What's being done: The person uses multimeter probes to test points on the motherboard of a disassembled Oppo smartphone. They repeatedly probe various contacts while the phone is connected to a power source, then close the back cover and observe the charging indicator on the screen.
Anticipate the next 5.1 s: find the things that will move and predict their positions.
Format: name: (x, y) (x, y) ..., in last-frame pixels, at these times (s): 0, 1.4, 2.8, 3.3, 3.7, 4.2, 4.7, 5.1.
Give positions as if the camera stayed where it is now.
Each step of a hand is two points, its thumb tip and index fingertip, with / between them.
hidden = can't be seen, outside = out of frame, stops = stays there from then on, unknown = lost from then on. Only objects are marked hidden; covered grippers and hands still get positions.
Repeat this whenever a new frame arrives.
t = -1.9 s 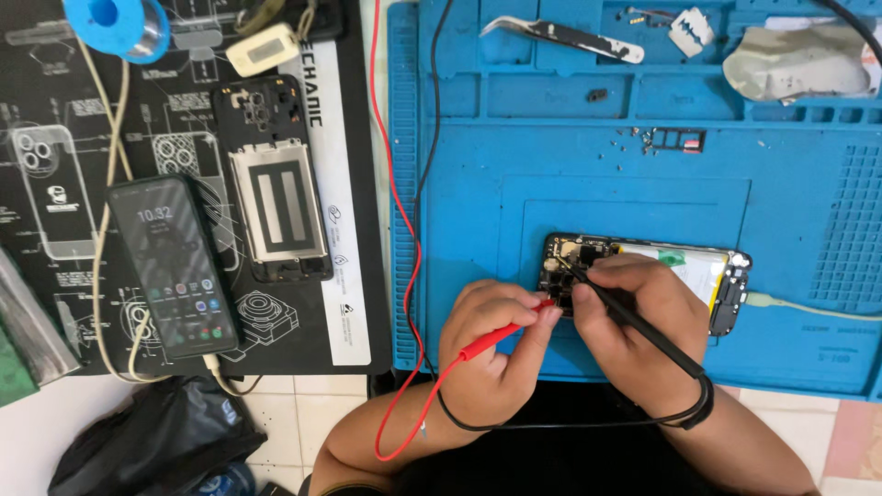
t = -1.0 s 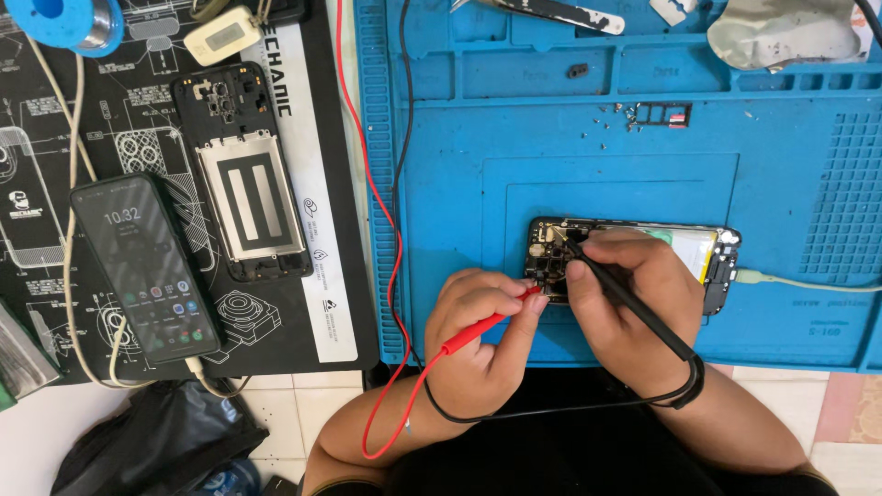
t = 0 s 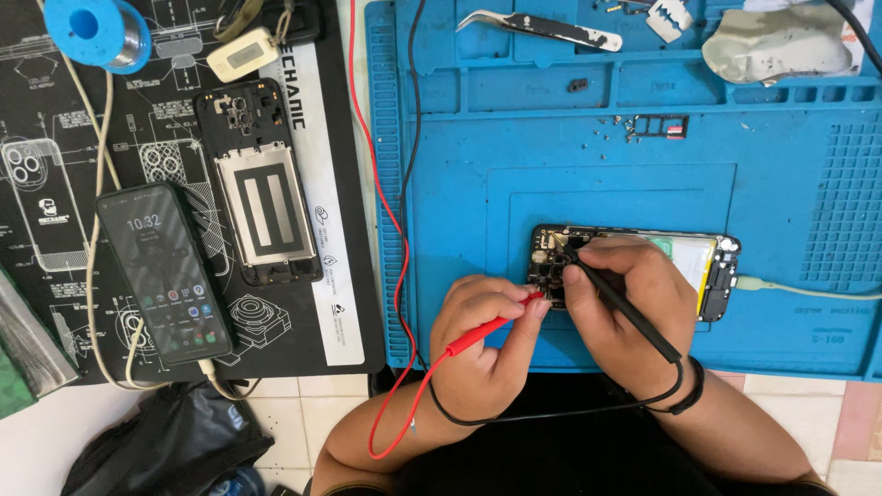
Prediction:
black multimeter probe: (623, 306) (641, 310) (638, 310) (637, 309) (637, 311) (637, 312) (644, 312) (654, 317)
right hand: (566, 266)/(594, 255) (580, 271)/(612, 261) (575, 273)/(606, 261) (576, 273)/(607, 261) (574, 274)/(606, 263) (575, 276)/(606, 264) (583, 274)/(614, 264) (592, 281)/(624, 268)

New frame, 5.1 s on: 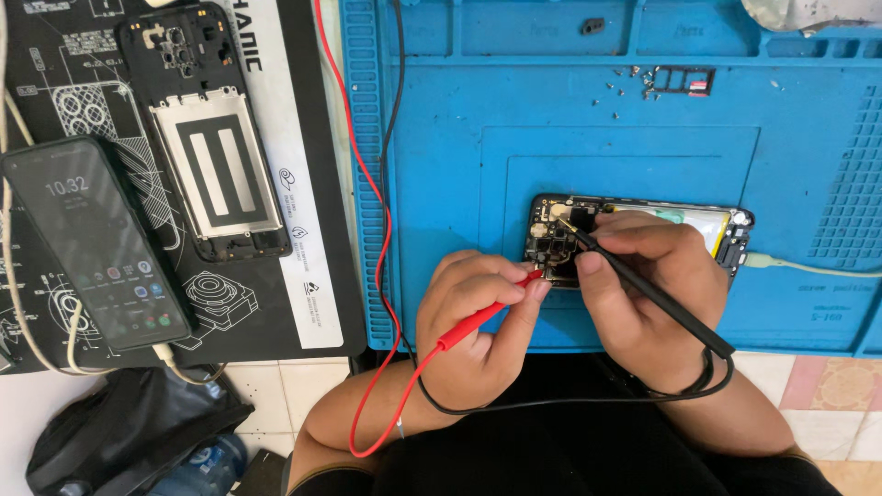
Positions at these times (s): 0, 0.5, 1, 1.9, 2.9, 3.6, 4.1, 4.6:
red multimeter probe: (484, 314) (485, 316) (442, 299) (468, 293) stops
black multimeter probe: (650, 291) (674, 307) (653, 361) (622, 360) (647, 367) (644, 369) (640, 366) (636, 360)
left hand: (543, 286)/(511, 287) (544, 287)/(514, 285) (509, 287)/(465, 276) (530, 280)/(495, 266) (531, 280)/(502, 270) stops
right hand: (586, 251)/(622, 238) (603, 267)/(641, 257) (586, 316)/(615, 301) (559, 317)/(589, 312) (576, 314)/(609, 312) (580, 315)/(611, 311) (577, 313)/(609, 311) (574, 308)/(605, 309)

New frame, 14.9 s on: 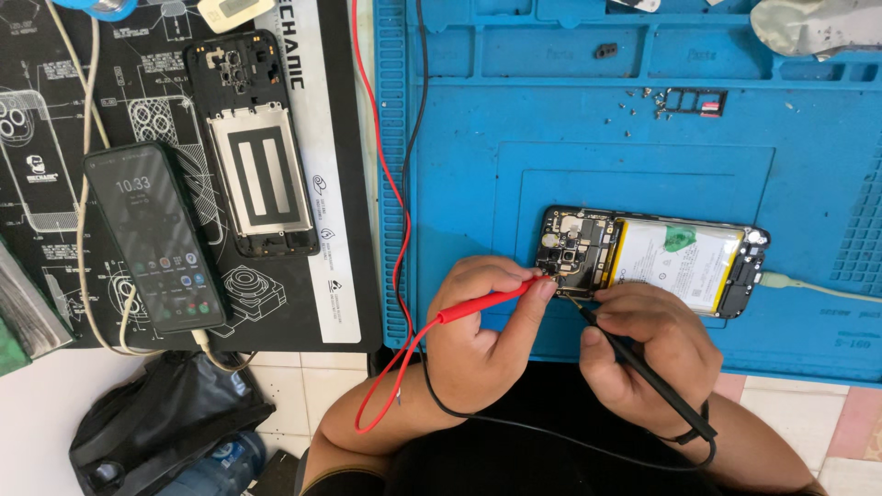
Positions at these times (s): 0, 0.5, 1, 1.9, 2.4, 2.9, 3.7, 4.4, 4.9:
red multimeter probe: (489, 300) (488, 299) (488, 300) (485, 309) (485, 308) (487, 303) (468, 314) (433, 308) (439, 317)
black multimeter probe: (645, 372) (647, 372) (646, 372) (649, 383) (646, 380) (644, 374) (703, 377) (782, 354) (733, 403)
opened Oppo smartphone: (650, 260) (650, 260) (650, 260) (650, 260) (650, 260) (650, 260) (650, 260) (656, 330) (634, 362)
left hand: (547, 287)/(515, 274) (546, 285)/(513, 275) (545, 287)/(511, 277) (546, 293)/(515, 284) (546, 293)/(515, 281) (545, 288)/(512, 280) (534, 302)/(492, 292) (496, 290)/(442, 288) (503, 297)/(449, 292)
right hand: (585, 320)/(611, 317) (585, 319)/(612, 316) (586, 320)/(612, 317) (589, 328)/(618, 331) (585, 326)/(618, 330) (583, 321)/(614, 324) (658, 310)/(668, 299) (699, 338)/(721, 319) (680, 390)/(688, 375)

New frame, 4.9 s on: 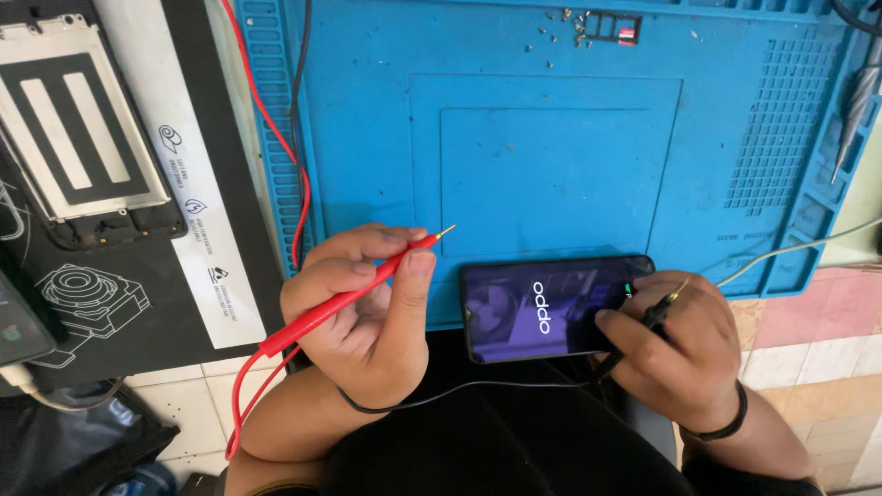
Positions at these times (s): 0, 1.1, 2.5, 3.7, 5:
red multimeter probe: (353, 293) (346, 294) (343, 286) (350, 289) (388, 361)
black multimeter probe: (641, 331) (682, 320) (652, 189) (663, 234) (421, 350)
opened Oppo smartphone: (558, 309) (558, 306) (568, 209) (588, 196) (584, 195)
left hand: (422, 262)/(361, 262) (414, 260)/(359, 263) (409, 255)/(350, 257) (416, 258)/(358, 263) (445, 381)/(451, 335)
right hand: (595, 328)/(604, 312) (576, 312)/(656, 284) (585, 214)/(631, 157) (631, 238)/(644, 216) (450, 376)/(467, 346)

